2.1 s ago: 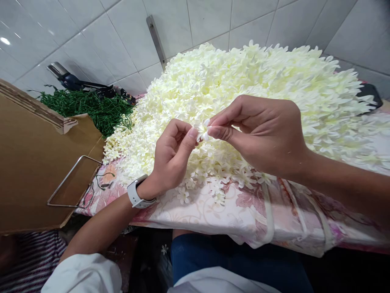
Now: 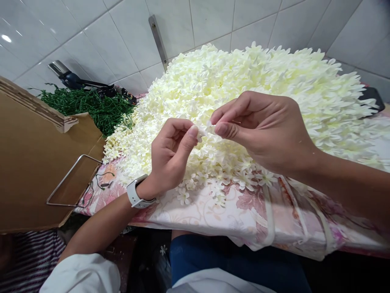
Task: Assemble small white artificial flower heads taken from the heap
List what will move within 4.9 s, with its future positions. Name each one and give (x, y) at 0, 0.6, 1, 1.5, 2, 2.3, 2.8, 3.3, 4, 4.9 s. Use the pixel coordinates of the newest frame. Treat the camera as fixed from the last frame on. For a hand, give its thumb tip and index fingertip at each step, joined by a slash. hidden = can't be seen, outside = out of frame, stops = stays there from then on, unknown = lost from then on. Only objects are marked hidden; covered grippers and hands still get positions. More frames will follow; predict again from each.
small white artificial flower head: (204, 130) (204, 129) (201, 136) (203, 132) (202, 136) (200, 134) (207, 131) (207, 140) (211, 132) (212, 149)
left hand: (200, 129)/(198, 134) (206, 132)/(203, 131) (210, 136)/(199, 132) (216, 150)/(196, 130) (212, 150)/(194, 129) (216, 150)/(197, 131) (215, 143)/(205, 136) (212, 141)/(201, 140) (210, 142)/(212, 134) (209, 152)/(222, 149)
right hand: (205, 142)/(223, 130) (201, 136)/(211, 131) (197, 145)/(203, 137) (198, 149)/(210, 143) (204, 137)/(210, 142) (196, 146)/(204, 141) (202, 144)/(224, 124) (209, 157)/(222, 134) (209, 148)/(224, 126) (208, 159)/(222, 141)

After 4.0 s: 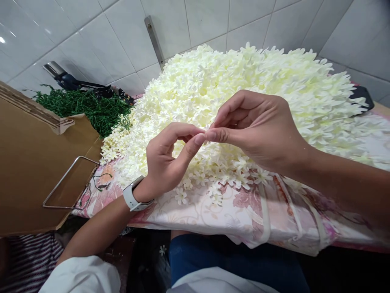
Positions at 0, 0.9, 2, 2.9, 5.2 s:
small white artificial flower head: (206, 133) (206, 149) (202, 147) (221, 104) hidden
left hand: (205, 143)/(207, 135) (204, 152)/(216, 149) (202, 149)/(204, 147) (170, 117)/(172, 110) (161, 118)/(151, 108)
right hand: (204, 149)/(219, 127) (202, 159)/(216, 142) (203, 164)/(212, 140) (226, 105)/(220, 105) (117, 158)/(117, 150)

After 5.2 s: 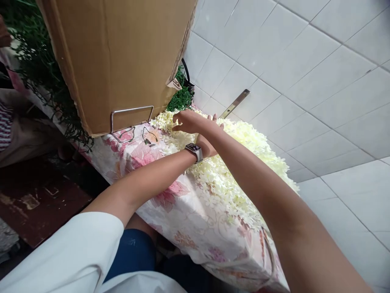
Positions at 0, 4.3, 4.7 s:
right hand: (173, 129)/(173, 123) (252, 113)/(255, 109) unknown

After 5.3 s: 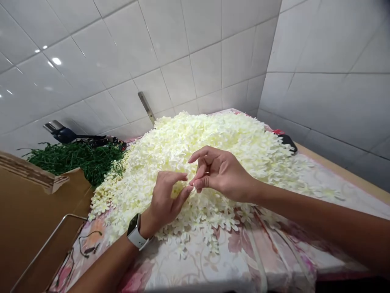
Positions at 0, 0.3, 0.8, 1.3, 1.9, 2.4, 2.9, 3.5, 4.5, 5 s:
small white artificial flower head: hidden (190, 184) (189, 188) (192, 192) (197, 196) (191, 187) (196, 192) (189, 185) (193, 184) (195, 185)
left hand: (188, 187)/(186, 177) (194, 194)/(191, 187) (181, 184)/(185, 185) (186, 190)/(190, 187) (196, 211)/(191, 190) (184, 192)/(187, 191) (192, 195)/(193, 197) (184, 189)/(184, 184) (189, 188)/(189, 182) (198, 198)/(195, 182)
right hand: (190, 189)/(190, 165) (190, 191)/(193, 174) (192, 203)/(189, 182) (187, 203)/(191, 188) (193, 203)/(201, 192) (186, 198)/(193, 192) (194, 193)/(204, 199) (187, 198)/(194, 193) (192, 187)/(198, 189) (201, 185)/(207, 198)

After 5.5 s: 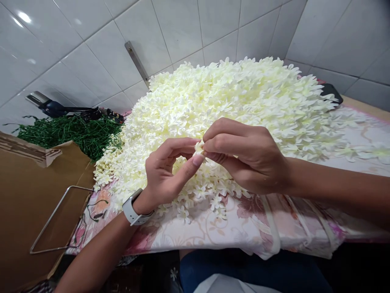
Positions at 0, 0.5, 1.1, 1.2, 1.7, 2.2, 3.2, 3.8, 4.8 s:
small white artificial flower head: (199, 148) (197, 145) (191, 145) (190, 144) (193, 145) (186, 143) (192, 143) (194, 146) (193, 147)
left hand: (202, 163)/(203, 145) (192, 155)/(194, 140) (187, 147)/(189, 138) (186, 146)/(188, 136) (188, 150)/(191, 139) (182, 145)/(185, 138) (192, 150)/(185, 142) (193, 155)/(192, 149) (185, 151)/(191, 147)
right hand: (210, 152)/(217, 168) (206, 139)/(213, 151) (206, 128)/(215, 137) (207, 126)/(215, 131) (195, 147)/(206, 148) (203, 134)/(212, 134) (190, 154)/(200, 151) (189, 164)/(199, 154) (189, 160)/(200, 156)

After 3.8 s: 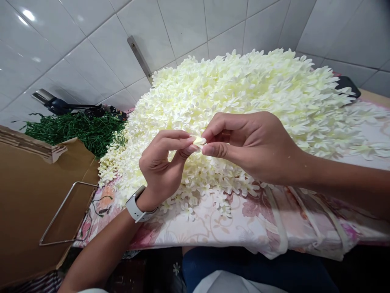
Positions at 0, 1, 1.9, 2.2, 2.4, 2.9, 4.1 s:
small white artificial flower head: (199, 142) (198, 143) (208, 139) (205, 140) (205, 142) stops
left hand: (198, 152)/(196, 145) (190, 147)/(196, 143) (187, 137)/(175, 126) (181, 133)/(177, 137) (180, 131)/(176, 139) (178, 131)/(171, 131) (198, 144)/(182, 134)
right hand: (194, 160)/(204, 151) (194, 156)/(205, 153) (205, 141)/(215, 146) (204, 144)/(215, 147) (204, 143)/(215, 149) (202, 145)/(211, 148) (206, 140)/(206, 139)

